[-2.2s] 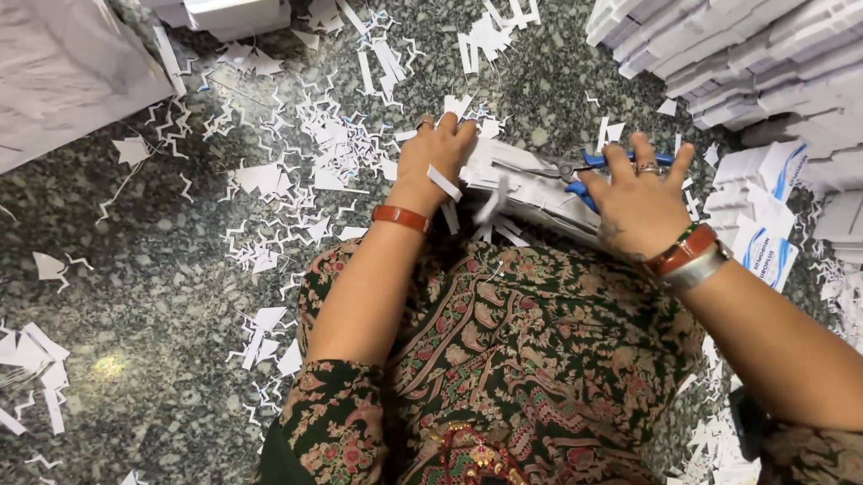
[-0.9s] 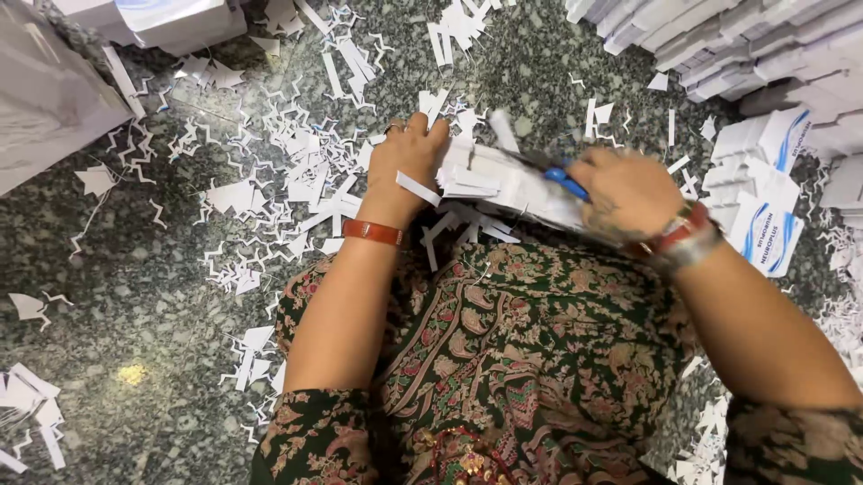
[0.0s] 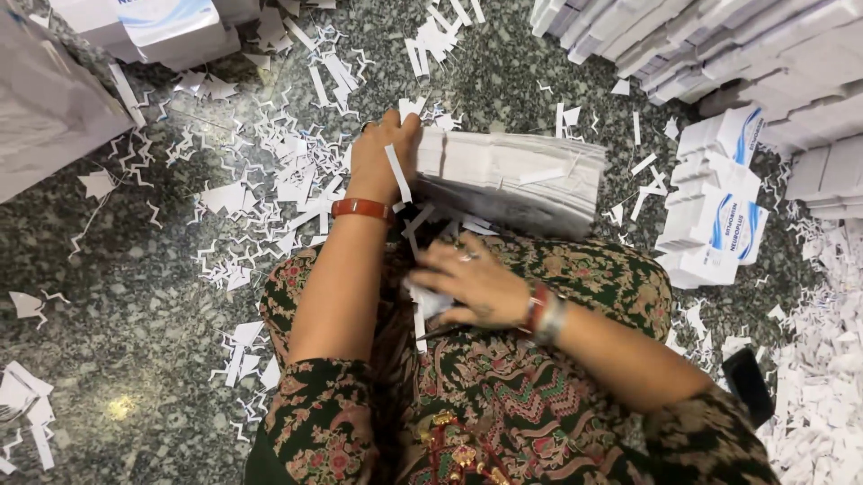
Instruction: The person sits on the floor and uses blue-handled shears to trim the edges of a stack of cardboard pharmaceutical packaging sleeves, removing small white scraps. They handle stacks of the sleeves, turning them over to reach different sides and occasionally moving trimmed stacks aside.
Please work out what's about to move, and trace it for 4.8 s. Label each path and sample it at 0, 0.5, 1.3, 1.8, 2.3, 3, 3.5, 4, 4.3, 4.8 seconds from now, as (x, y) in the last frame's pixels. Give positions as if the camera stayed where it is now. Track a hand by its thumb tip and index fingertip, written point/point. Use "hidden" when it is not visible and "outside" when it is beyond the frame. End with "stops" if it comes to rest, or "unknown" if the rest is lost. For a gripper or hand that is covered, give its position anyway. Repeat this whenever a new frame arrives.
blue-handled shears: (434, 307) (465, 313) (495, 310) (564, 201) (533, 195) (519, 259) (561, 192) (519, 206) (533, 248) (543, 183)
stack of white cardboard sleeves: (506, 175) (460, 162) (466, 157) (458, 157) (462, 160) (473, 173) (453, 152) (464, 152) (481, 163) (435, 161)
left hand: (406, 150)/(408, 130) (402, 150)/(429, 104) (467, 151)/(480, 114) (446, 146)/(450, 131) (451, 151)/(455, 132) (473, 155)/(478, 133) (442, 141)/(448, 127) (459, 146)/(462, 128) (478, 149)/(484, 133) (427, 146)/(433, 134)
right hand: (441, 296)/(421, 259) (480, 204)/(499, 141) (521, 320)/(508, 312) (583, 256)/(564, 208) (548, 227)/(543, 208) (521, 296)/(515, 297) (578, 249)/(569, 195) (535, 238)/(544, 234) (553, 280)/(530, 272) (562, 231)/(552, 187)

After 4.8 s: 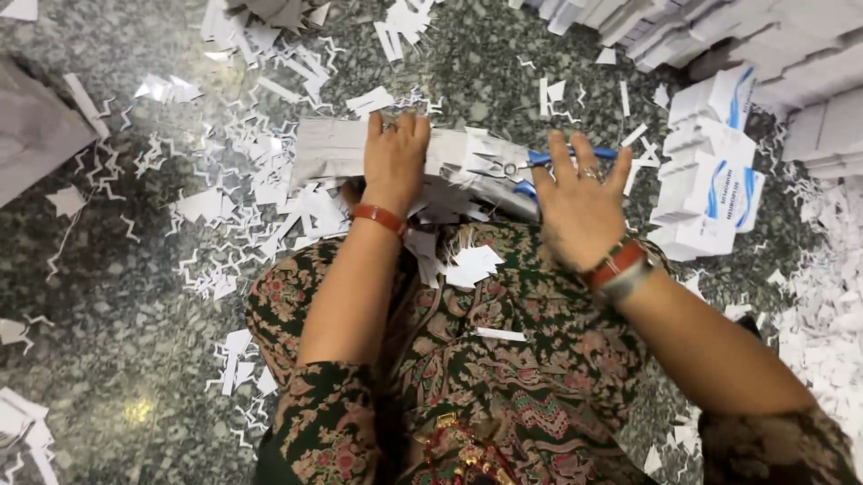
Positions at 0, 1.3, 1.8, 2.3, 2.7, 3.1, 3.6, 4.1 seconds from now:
blue-handled shears: (529, 170) (515, 145) (518, 164) (513, 143) (508, 158) (520, 322) (516, 140) (541, 125)
stack of white cardboard sleeves: (421, 155) (422, 146) (429, 148) (428, 146) (437, 146) (445, 131) (422, 146) (430, 151)
left hand: (411, 141)/(416, 128) (418, 144)/(424, 128) (421, 143)/(427, 129) (420, 152)/(427, 119) (429, 145)/(435, 121) (433, 131)/(438, 121) (414, 153)/(423, 129) (418, 156)/(427, 124)
right hand: (550, 216)/(537, 173) (536, 172)/(532, 148) (505, 201)/(518, 174) (525, 167)/(528, 145) (530, 165)/(538, 153) (547, 316)/(524, 305) (526, 171)/(523, 146) (556, 161)/(542, 140)

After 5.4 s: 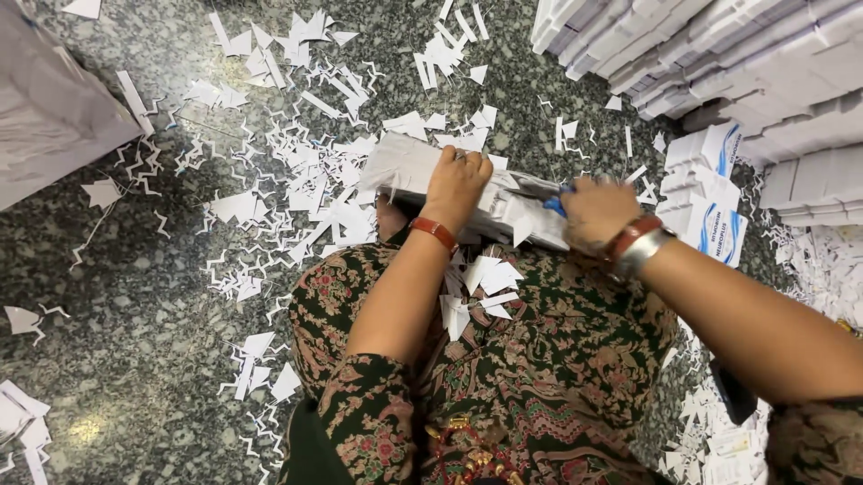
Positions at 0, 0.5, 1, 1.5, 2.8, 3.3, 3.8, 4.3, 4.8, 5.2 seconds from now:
blue-handled shears: (553, 199) (542, 227) (510, 317) (534, 178) (579, 168) (527, 185) (583, 195) (521, 117) (572, 168) (562, 175)
stack of white cardboard sleeves: (476, 191) (467, 191) (464, 184) (466, 174) (466, 170) (472, 164) (442, 174) (429, 154) (428, 168) (423, 160)
left hand: (475, 176)/(481, 166) (478, 184)/(482, 172) (455, 168)/(460, 159) (452, 178)/(463, 152) (454, 163)/(459, 139) (456, 170)/(467, 142) (427, 160)/(435, 147) (438, 191)/(434, 108) (431, 192)/(416, 145) (434, 188)/(420, 140)
right hand: (559, 227)/(564, 223) (547, 252)/(550, 260) (525, 317)/(503, 307) (543, 208)/(551, 197) (598, 212)/(579, 175) (536, 207)/(536, 216) (587, 231)/(575, 188) (509, 139)/(518, 120) (586, 199)/(562, 167) (584, 203)/(559, 182)

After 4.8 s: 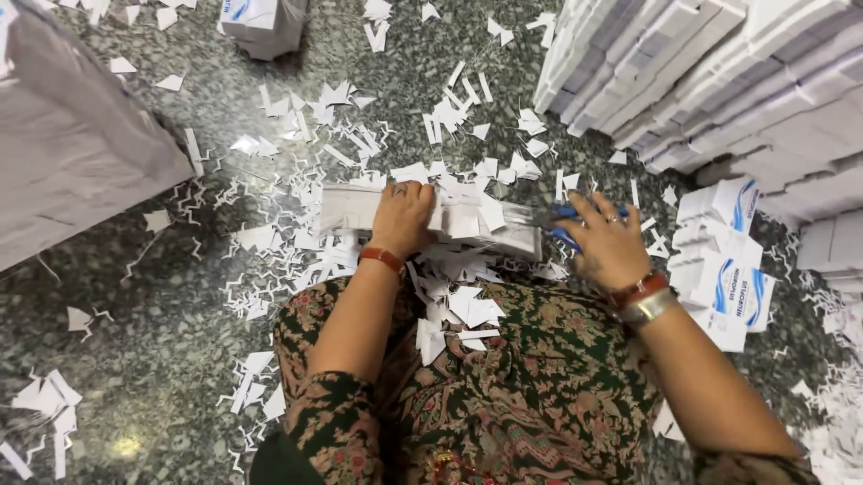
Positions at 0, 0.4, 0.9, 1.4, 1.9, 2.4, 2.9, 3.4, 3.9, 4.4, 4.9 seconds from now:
blue-handled shears: (566, 221) (555, 227) (529, 235) (546, 384) (545, 228) (526, 257) (554, 258) (543, 216) (554, 215) (540, 212) (561, 346)
left hand: (434, 237)/(421, 195) (436, 234)/(426, 191) (434, 232)/(426, 190) (427, 219)/(429, 192) (428, 223)/(428, 195) (424, 220)/(432, 199) (429, 220)/(430, 192) (430, 224)/(434, 197) (434, 215)/(439, 196) (432, 222)/(437, 196) (431, 225)/(438, 198)
right hand: (580, 251)/(557, 220) (576, 255)/(553, 234) (540, 256)/(534, 237) (564, 398)/(535, 390) (563, 251)/(553, 229) (543, 281)/(537, 286) (569, 289)/(548, 256) (555, 238)/(551, 220) (565, 235)/(563, 220) (550, 228)/(554, 216) (584, 358)/(559, 354)

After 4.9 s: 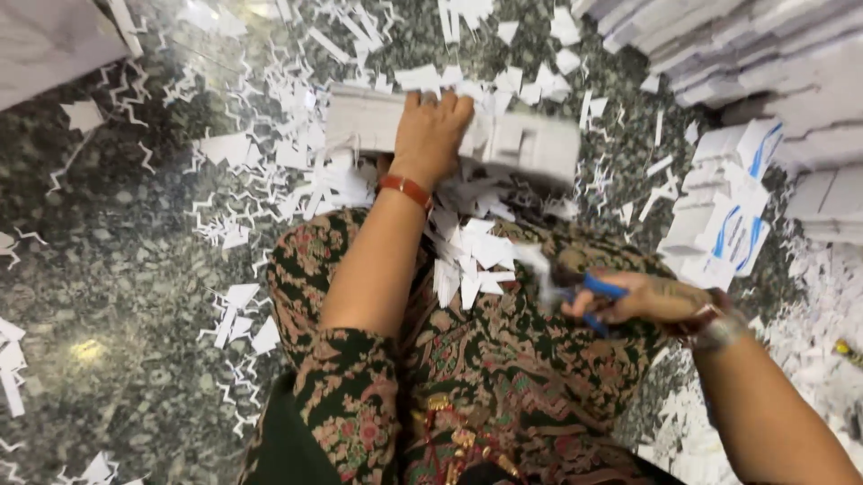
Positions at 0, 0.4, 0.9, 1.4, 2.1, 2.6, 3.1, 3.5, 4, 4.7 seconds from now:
blue-handled shears: (583, 291) (594, 132) (570, 203) (505, 327) (505, 327) (505, 327) (505, 327) (505, 327) (505, 327) (603, 225)
stack of white cardboard sleeves: (453, 135) (449, 134) (444, 152) (448, 140) (457, 136) (458, 134) (467, 143) (480, 140) (512, 150) (512, 159)
left hand: (448, 147)/(461, 114) (447, 153)/(454, 110) (448, 149)/(463, 119) (454, 145)/(462, 117) (450, 144)/(461, 111) (451, 138)/(464, 108) (414, 143)/(438, 78) (438, 158)/(466, 98) (452, 154)/(442, 104) (442, 163)/(438, 118)
right hand: (610, 306)/(580, 299) (624, 171)/(605, 141) (598, 222)/(573, 224) (553, 201)/(548, 176) (511, 192)/(509, 186) (485, 250)/(488, 250) (496, 175)/(507, 135) (516, 159)/(525, 129) (524, 261)/(534, 238) (606, 268)/(596, 232)

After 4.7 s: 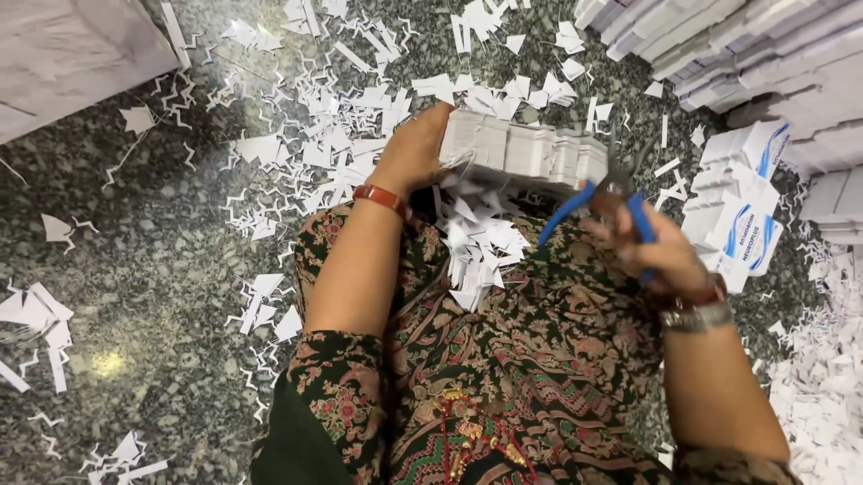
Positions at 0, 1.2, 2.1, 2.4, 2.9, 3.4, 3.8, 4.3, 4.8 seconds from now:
blue-handled shears: (604, 205) (511, 216) (561, 177) (551, 184) (535, 238) (536, 264) (553, 259) (546, 292) (583, 230)
stack of white cardboard sleeves: (519, 152) (525, 159) (532, 165) (538, 167) (547, 189) (559, 195) (574, 199) (581, 205) (525, 163)
left hand: (452, 155)/(450, 112) (444, 170)/(455, 127) (459, 169)/(469, 126) (453, 162)/(469, 130) (478, 201)/(491, 160) (483, 208)/(521, 164) (489, 207)/(521, 170) (498, 226)/(526, 183) (451, 128)/(459, 114)
right hand: (610, 254)/(600, 219) (542, 247)/(544, 247) (586, 218)/(565, 181) (562, 226)/(559, 185) (557, 270)/(556, 267) (545, 301)/(546, 293) (564, 293)/(563, 282) (544, 304)/(521, 287) (562, 272)/(568, 206)

